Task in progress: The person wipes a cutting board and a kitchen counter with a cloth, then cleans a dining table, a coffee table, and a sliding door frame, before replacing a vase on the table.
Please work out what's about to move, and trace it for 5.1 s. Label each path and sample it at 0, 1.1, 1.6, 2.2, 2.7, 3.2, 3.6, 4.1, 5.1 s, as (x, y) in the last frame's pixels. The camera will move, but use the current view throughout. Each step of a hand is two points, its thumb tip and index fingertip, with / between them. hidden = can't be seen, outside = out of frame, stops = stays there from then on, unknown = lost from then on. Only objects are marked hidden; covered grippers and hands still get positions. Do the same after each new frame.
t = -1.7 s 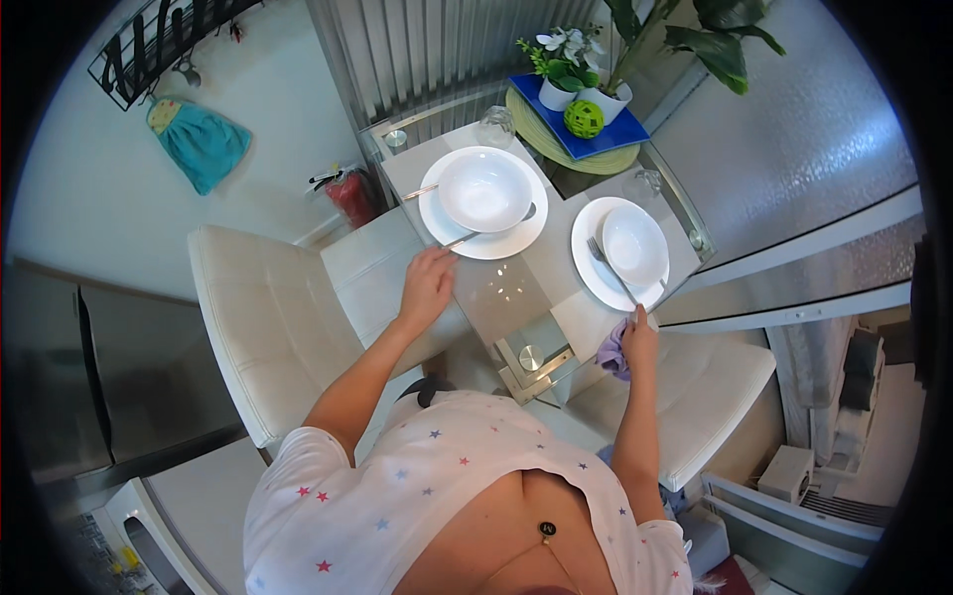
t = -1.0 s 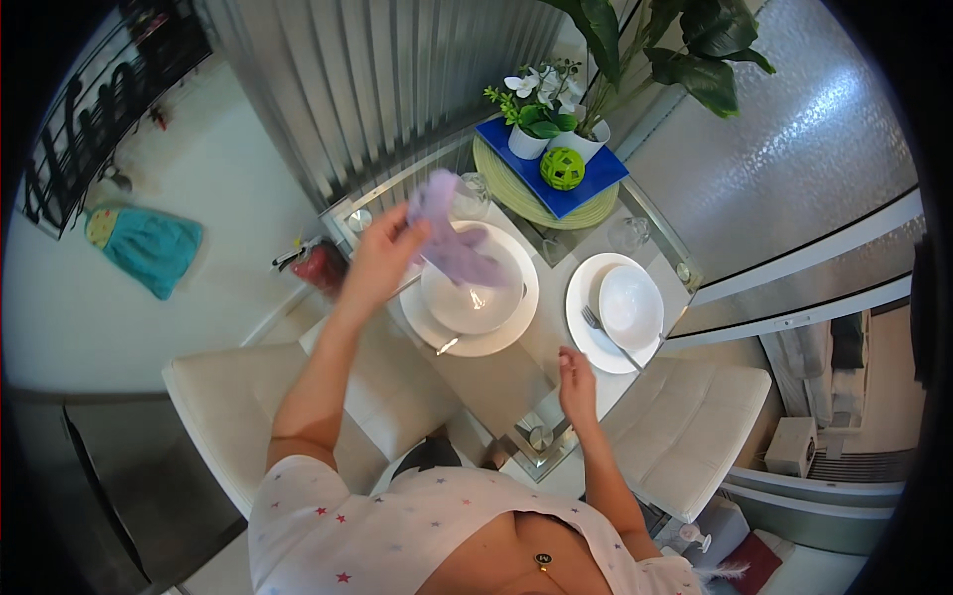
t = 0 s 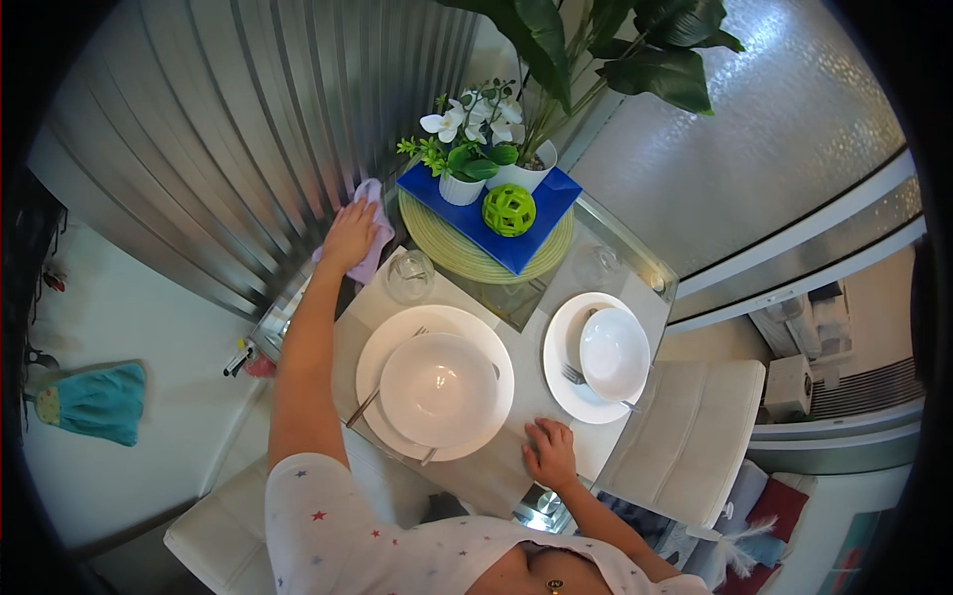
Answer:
purple cloth: (365, 226) (353, 320) (571, 439) (534, 460) stops
blue square tray: (499, 211) (499, 211) (499, 211) (499, 211) (499, 211) (484, 201) (484, 203) (479, 209) (495, 208)
left hand: (373, 227)/(372, 203) (360, 303)/(349, 283) (557, 407)/(562, 384) (473, 192)/(439, 165) (457, 190)/(445, 175) (423, 194)/(407, 155) (404, 194)/(388, 184) (402, 186)/(389, 172) (481, 256)/(472, 224)
right hand: (528, 449)/(531, 428) (501, 439)/(506, 427) (570, 454)/(572, 422) (534, 474)/(542, 455) stops

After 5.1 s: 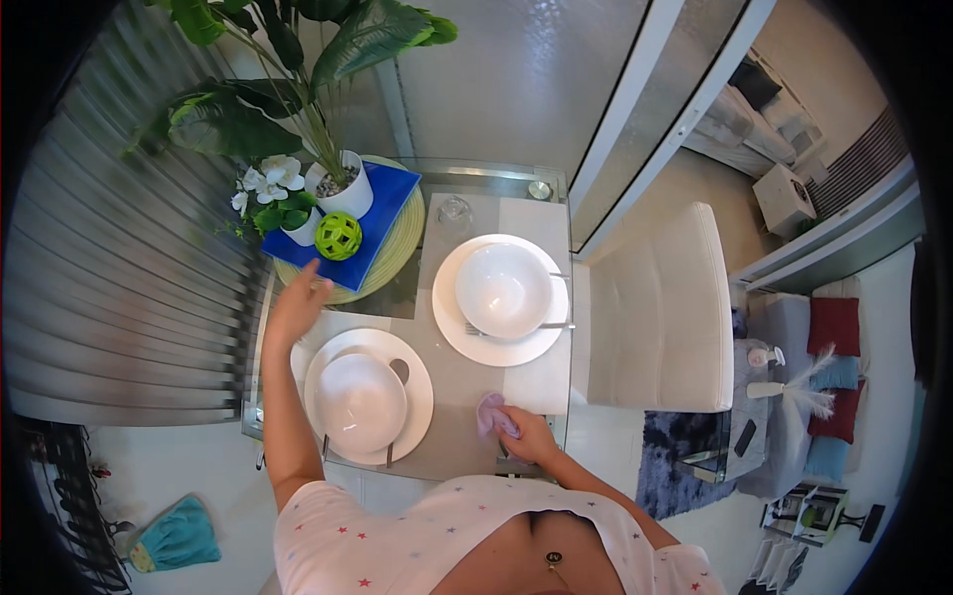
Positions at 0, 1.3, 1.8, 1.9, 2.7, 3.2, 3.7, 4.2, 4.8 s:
purple cloth: (493, 416) (367, 216) (376, 169) (377, 166) (387, 207) (395, 207) (361, 258) (521, 416) (654, 482)
left hand: (329, 285)/(316, 263) (377, 294)/(350, 279) (385, 298)/(362, 282) (388, 301)/(366, 283) (389, 303)/(365, 282) (391, 296)/(368, 275) (416, 338)/(389, 316) (317, 248)/(296, 228) (507, 255)/(500, 234)
right hand: (498, 430)/(499, 410) (377, 236)/(363, 232) (378, 172)/(366, 167) (381, 175)/(369, 170) (356, 182)/(351, 175) (369, 191)/(368, 177) (368, 277)/(357, 273) (505, 390)/(493, 366) (666, 468)/(660, 456)

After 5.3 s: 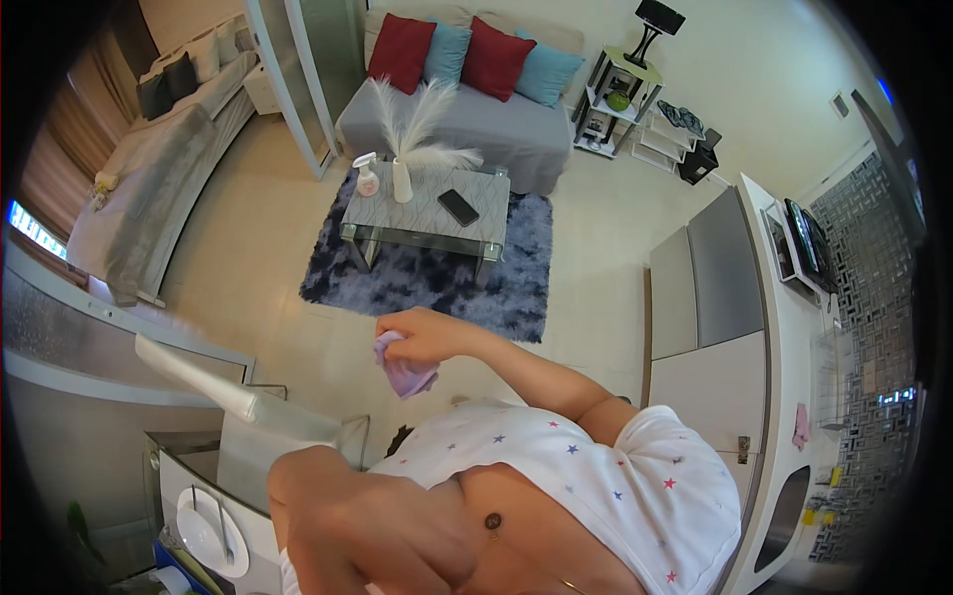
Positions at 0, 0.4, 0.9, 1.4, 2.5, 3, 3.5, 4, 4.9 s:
purple cloth: (405, 367) (407, 283) (275, 191) (198, 234) (133, 452) (176, 512) (167, 514) (174, 530) (179, 528)
frosted glass sliding door: (104, 330) (104, 330) (104, 330) (104, 330) (104, 330) (54, 318) (55, 335) (49, 347) (48, 351)
left hand: outside (257, 333)/(255, 337) (249, 177)/(255, 162) (189, 223)/(195, 232) (134, 449)/(133, 464) (166, 486)/(172, 512) (167, 492)/(162, 505) (168, 512)/(171, 532) (172, 514)/(177, 531)
right hand: (392, 356)/(386, 349) (400, 272)/(395, 267) (287, 185)/(282, 185) (190, 215)/(190, 227) (60, 271)/(52, 263) (60, 281)/(52, 253) (53, 285)/(47, 264) (42, 305)/(42, 302) (48, 319)/(46, 315)

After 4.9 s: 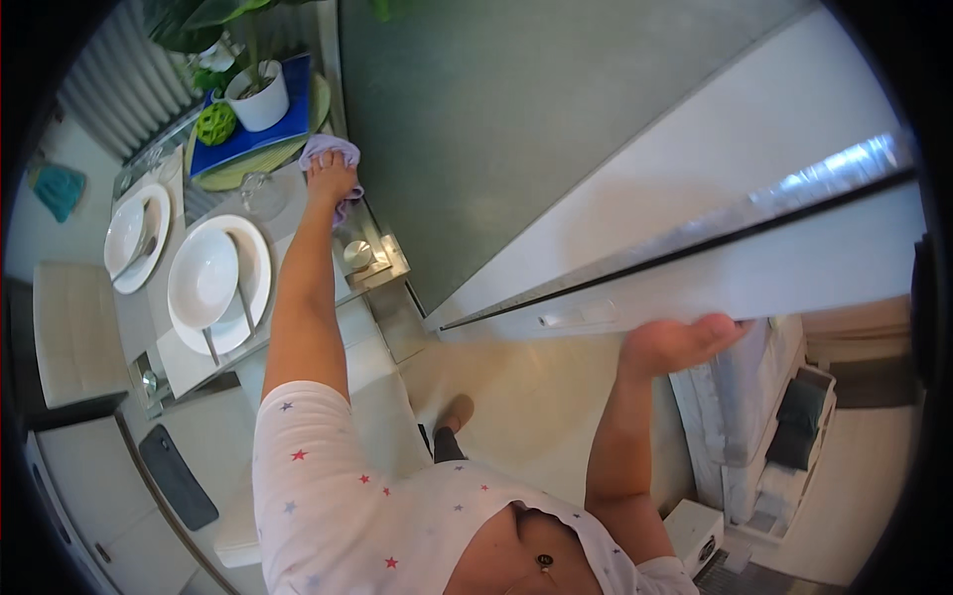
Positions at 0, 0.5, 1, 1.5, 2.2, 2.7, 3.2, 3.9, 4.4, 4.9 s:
purple cloth: (331, 161) (395, 255) (446, 279) (529, 404) (565, 530) outside outside outside outside outside
frosted glass sliding door: (677, 275) (670, 174) (653, 159) hidden hidden hidden hidden hidden hidden hidden
left hand: (351, 166)/(336, 150) (398, 251)/(399, 235) (452, 273)/(429, 238) (553, 386)/(552, 368) (581, 580)/(582, 572) outside outside outside outside outside
right hand: (731, 329)/(748, 290) (621, 248)/(698, 244) (557, 290)/(640, 267) (510, 404)/(502, 400) (517, 501)/(513, 494) outside outside outside outside outside

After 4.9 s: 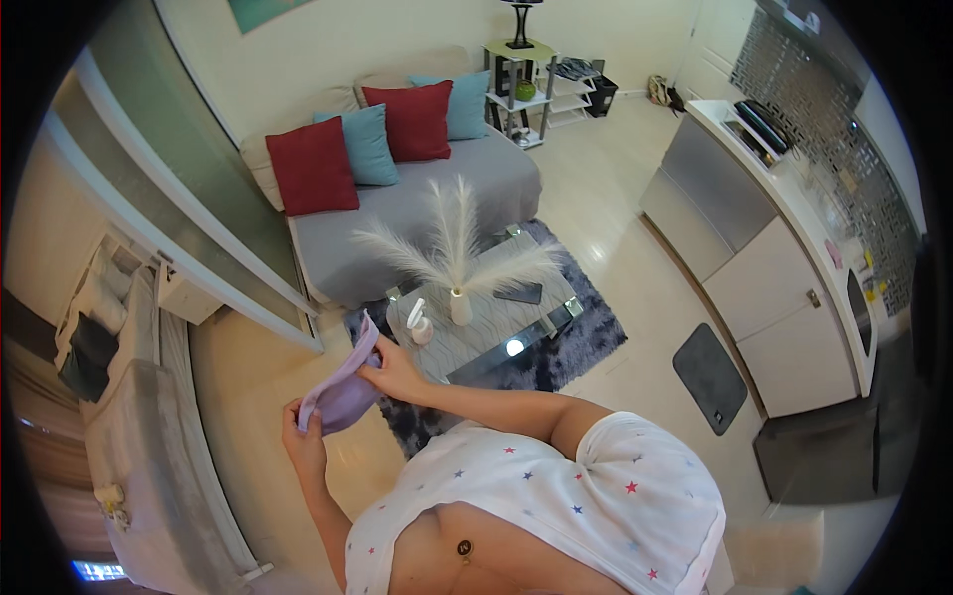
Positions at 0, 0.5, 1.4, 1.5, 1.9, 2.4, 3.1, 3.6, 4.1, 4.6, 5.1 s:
purple cloth: (343, 390) (344, 403) (354, 427) (338, 439) (391, 429) (495, 374) (569, 327) (575, 304) (460, 369) (512, 353) (495, 361)
white spray bottle: (420, 324) (420, 324) (420, 324) (420, 324) (420, 324) (420, 324) (420, 324) (420, 324) (420, 324) (437, 311) (436, 302)
left hand: (315, 411)/(308, 402) (295, 419)/(296, 413) (292, 421)/(298, 424) (291, 427)/(298, 429) (345, 426)/(346, 422) (420, 422)/(422, 422) (446, 391)/(441, 370) (437, 380)/(437, 373) (428, 346)/(425, 347) (434, 308)/(416, 291) (434, 314)/(418, 291)
right hand: (356, 367)/(354, 343) (369, 368)/(369, 354) (376, 382)/(376, 379) (376, 421)/(376, 413) (422, 420)/(427, 418) (484, 392)/(485, 387) (547, 344)/(550, 334) (566, 318)/(578, 307) (450, 382)/(444, 366) (505, 338)/(509, 325) (488, 354)/(493, 345)

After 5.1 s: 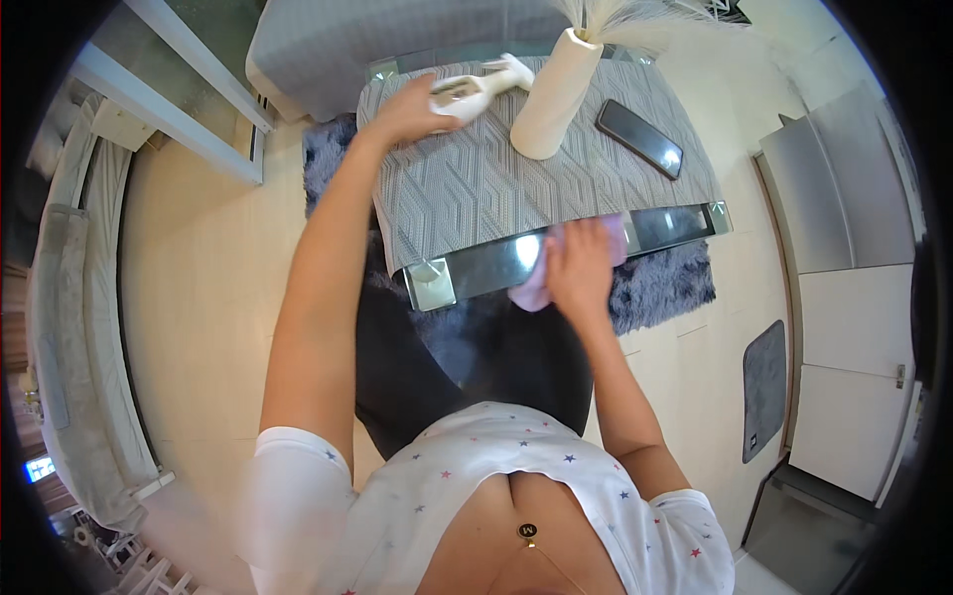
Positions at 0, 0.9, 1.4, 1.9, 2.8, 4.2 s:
purple cloth: (563, 260) (497, 272) (477, 280) (558, 247) (476, 279) (477, 282)
white spray bottle: (471, 95) (342, 324) hidden hidden (318, 338) hidden
white vase with feathers: (554, 97) (554, 97) (554, 97) (554, 97) (449, 52) (282, 366)
gray patterned table runner: (521, 167) (521, 167) (521, 167) (511, 152) (488, 159) (512, 139)
left hand: (457, 126)/(436, 78) (354, 343)/(337, 332) (422, 239)/(399, 187) (348, 208)/(359, 204) (512, 56)/(456, 22) (352, 206)/(370, 213)
right hand: (553, 241)/(567, 224) (458, 259)/(468, 244) (443, 270)/(451, 255) (518, 262)/(523, 231) (431, 279)/(443, 272) (469, 233)/(468, 207)

